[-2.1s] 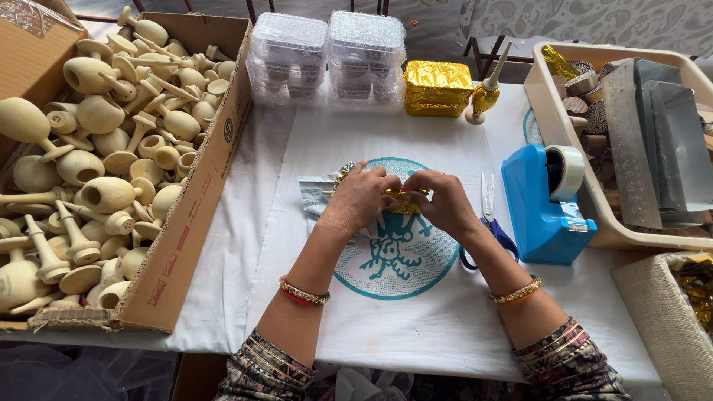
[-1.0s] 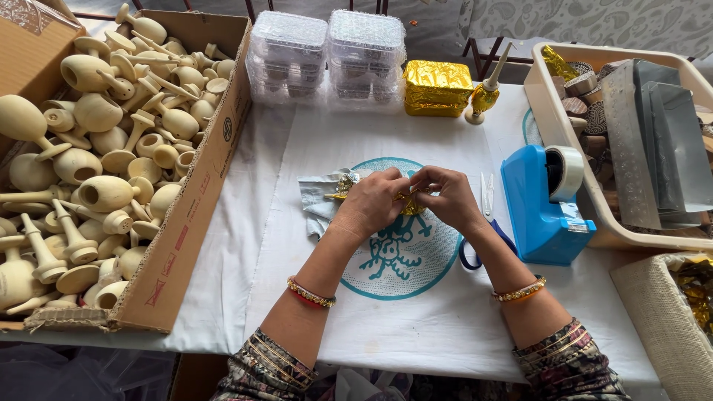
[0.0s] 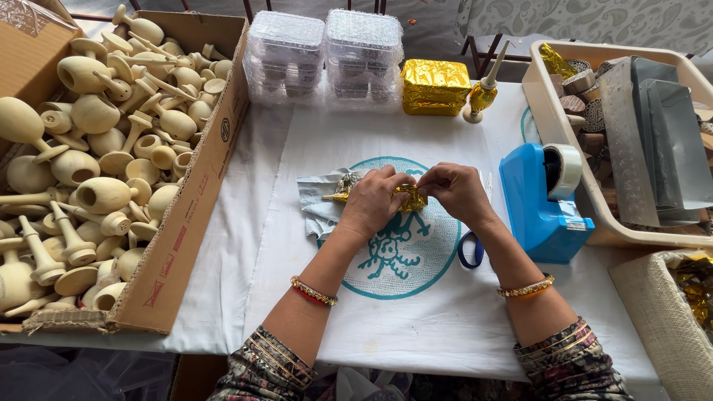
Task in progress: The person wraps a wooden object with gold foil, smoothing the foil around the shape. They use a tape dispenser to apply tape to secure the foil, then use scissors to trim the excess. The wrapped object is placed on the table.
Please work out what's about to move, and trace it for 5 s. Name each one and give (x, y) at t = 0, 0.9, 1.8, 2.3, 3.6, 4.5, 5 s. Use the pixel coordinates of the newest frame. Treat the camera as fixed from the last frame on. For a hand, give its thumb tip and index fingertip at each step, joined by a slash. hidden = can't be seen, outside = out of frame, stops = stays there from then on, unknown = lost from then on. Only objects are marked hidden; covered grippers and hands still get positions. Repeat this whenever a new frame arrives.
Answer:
wooden piece in gold foil: (398, 197) (399, 194) (400, 192) (390, 196) (373, 195) (383, 191) (395, 194)
left hand: (409, 195)/(412, 182) (409, 197)/(414, 169) (411, 200)/(413, 161) (399, 196)/(398, 142) (346, 187)/(359, 173) (361, 195)/(374, 172) (379, 188)/(390, 171)
right hand: (422, 187)/(420, 185) (424, 192)/(418, 181) (432, 183)/(419, 170) (394, 220)/(392, 194) (387, 212)/(387, 177) (393, 210)/(393, 181) (397, 211)/(395, 182)

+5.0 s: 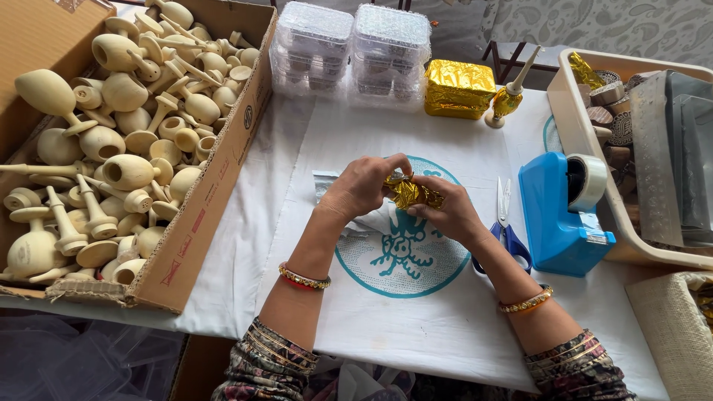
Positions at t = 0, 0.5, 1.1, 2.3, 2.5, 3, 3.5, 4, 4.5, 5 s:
wooden piece in gold foil: (409, 193) (409, 168) (422, 171) (432, 184) (436, 190) (432, 195) (425, 186) (399, 163) stops
left hand: (393, 185)/(406, 168) (395, 154)/(372, 94) (430, 194)/(429, 164) (438, 207)/(438, 180) (442, 214)/(445, 185) (445, 202)/(445, 194) (435, 185)/(438, 179) (397, 151)/(408, 150) stops
right hand: (410, 210)/(409, 180) (418, 190)/(412, 168) (425, 191)/(420, 167) (455, 171)/(472, 141) (446, 176)/(455, 145) (454, 168)/(456, 146) (445, 172)/(456, 138) (415, 196)/(415, 179) (422, 192)/(419, 158) (417, 197)/(413, 185)

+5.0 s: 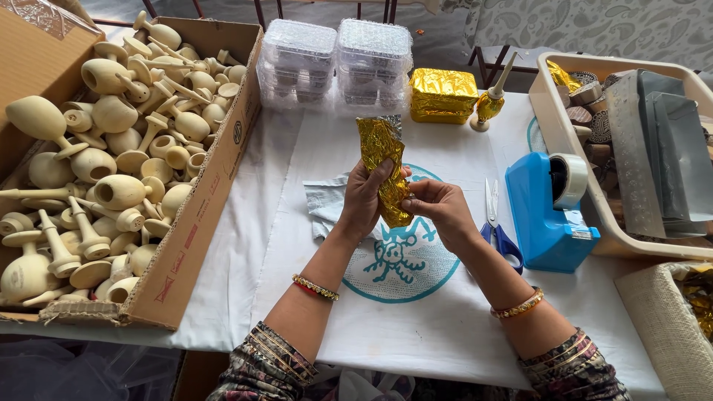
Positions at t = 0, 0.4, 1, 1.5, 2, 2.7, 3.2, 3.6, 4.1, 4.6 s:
wooden piece in gold foil: (385, 170) (381, 169) (395, 174) (396, 200) (396, 211) (400, 209) (405, 212) (400, 212) (401, 207) (399, 215)
left hand: (384, 161)/(394, 156) (380, 157)/(390, 156) (393, 165)/(394, 158) (397, 192)/(389, 170) (389, 191)/(388, 192) (395, 223)/(399, 189) (405, 228)/(415, 193) (384, 226)/(378, 208) (393, 221)/(387, 201) (389, 229)/(390, 197)
right hand: (407, 202)/(404, 191) (405, 198)/(406, 197) (401, 201)/(409, 167) (423, 219)/(409, 188) (417, 225)/(404, 197) (413, 225)/(409, 195) (419, 229)/(411, 201) (414, 231)/(406, 200) (411, 226)/(406, 198) (405, 236)/(405, 209)

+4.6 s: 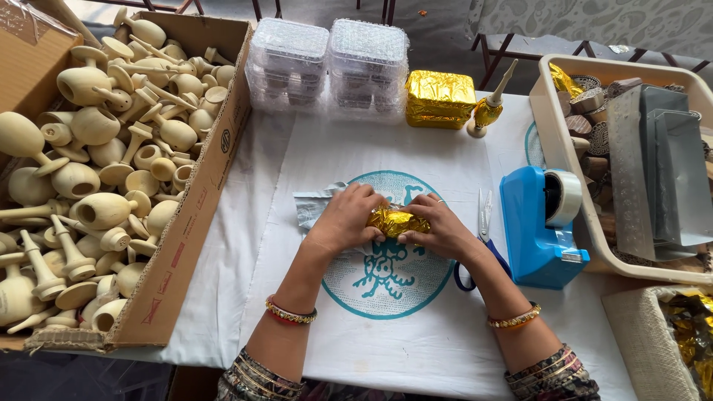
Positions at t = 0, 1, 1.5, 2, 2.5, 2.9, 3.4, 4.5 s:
left hand: (382, 238)/(384, 204) (391, 244)/(411, 224) (397, 242)/(404, 213) (397, 238)/(404, 209) (399, 242)/(404, 205) (392, 238)/(396, 210) (397, 242)/(398, 213) (400, 246)/(398, 223)
right hand: (400, 243)/(400, 214) (410, 215)/(410, 214) (415, 214)/(413, 213) (411, 211)/(407, 205) (412, 214)/(411, 215) (410, 213)/(412, 216) (410, 239)/(413, 220) (564, 272)/(575, 254)

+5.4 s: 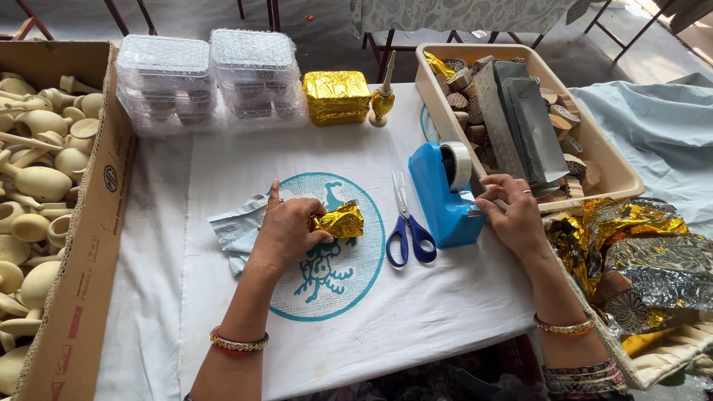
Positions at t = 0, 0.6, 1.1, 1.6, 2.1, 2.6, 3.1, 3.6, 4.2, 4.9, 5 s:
strip of clear tape: hidden hidden hidden (477, 200) (479, 221) (408, 208) (339, 195) (335, 198) (335, 217) hidden hidden
left hand: (331, 240)/(324, 218) (332, 240)/(323, 217) (331, 240)/(323, 216) (336, 237)/(326, 215) (338, 237)/(331, 214) (342, 238)/(334, 215) (339, 237)/(334, 197) (334, 233)/(338, 180) (338, 233)/(333, 215) (325, 229)/(338, 205) (322, 229)/(344, 199)
right hand: (479, 202)/(483, 181) (490, 205)/(490, 189) (503, 232)/(513, 218) (490, 214)/(490, 214) (484, 230)/(481, 225) (477, 247)/(475, 246) (343, 196)/(344, 194) (337, 206)/(338, 204) (343, 232)/(336, 217) (365, 234)/(355, 209) (365, 224)/(362, 212)

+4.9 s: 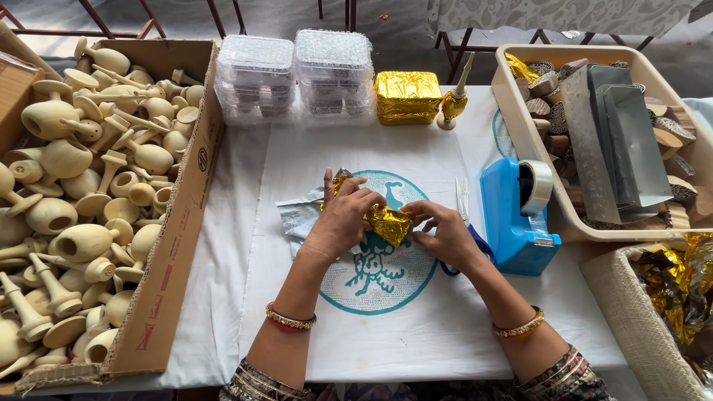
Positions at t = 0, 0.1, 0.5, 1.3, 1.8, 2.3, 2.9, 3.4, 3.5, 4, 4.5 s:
wooden piece in gold foil: (373, 212) (374, 212) (364, 214) (364, 213) (370, 213) (347, 204) (377, 190) (383, 191) (384, 193) (388, 196) (389, 197)
left hand: (370, 227)/(385, 205) (366, 227)/(391, 200) (391, 237)/(412, 208) (402, 239)/(410, 216) (389, 217)/(401, 196) (314, 173)/(320, 163) (373, 197)/(373, 180) (381, 199)/(378, 183) (384, 201)/(381, 184) (388, 207)/(387, 190) (382, 198)/(380, 184)
right hand: (409, 237)/(402, 211) (410, 227)/(408, 214) (409, 223)/(409, 217) (399, 242)/(400, 206) (402, 231)/(404, 211) (366, 228)/(363, 182) (374, 209)/(376, 188) (394, 193)/(397, 183) (398, 188)/(393, 175) (403, 178)/(401, 174) (392, 211)/(395, 176)

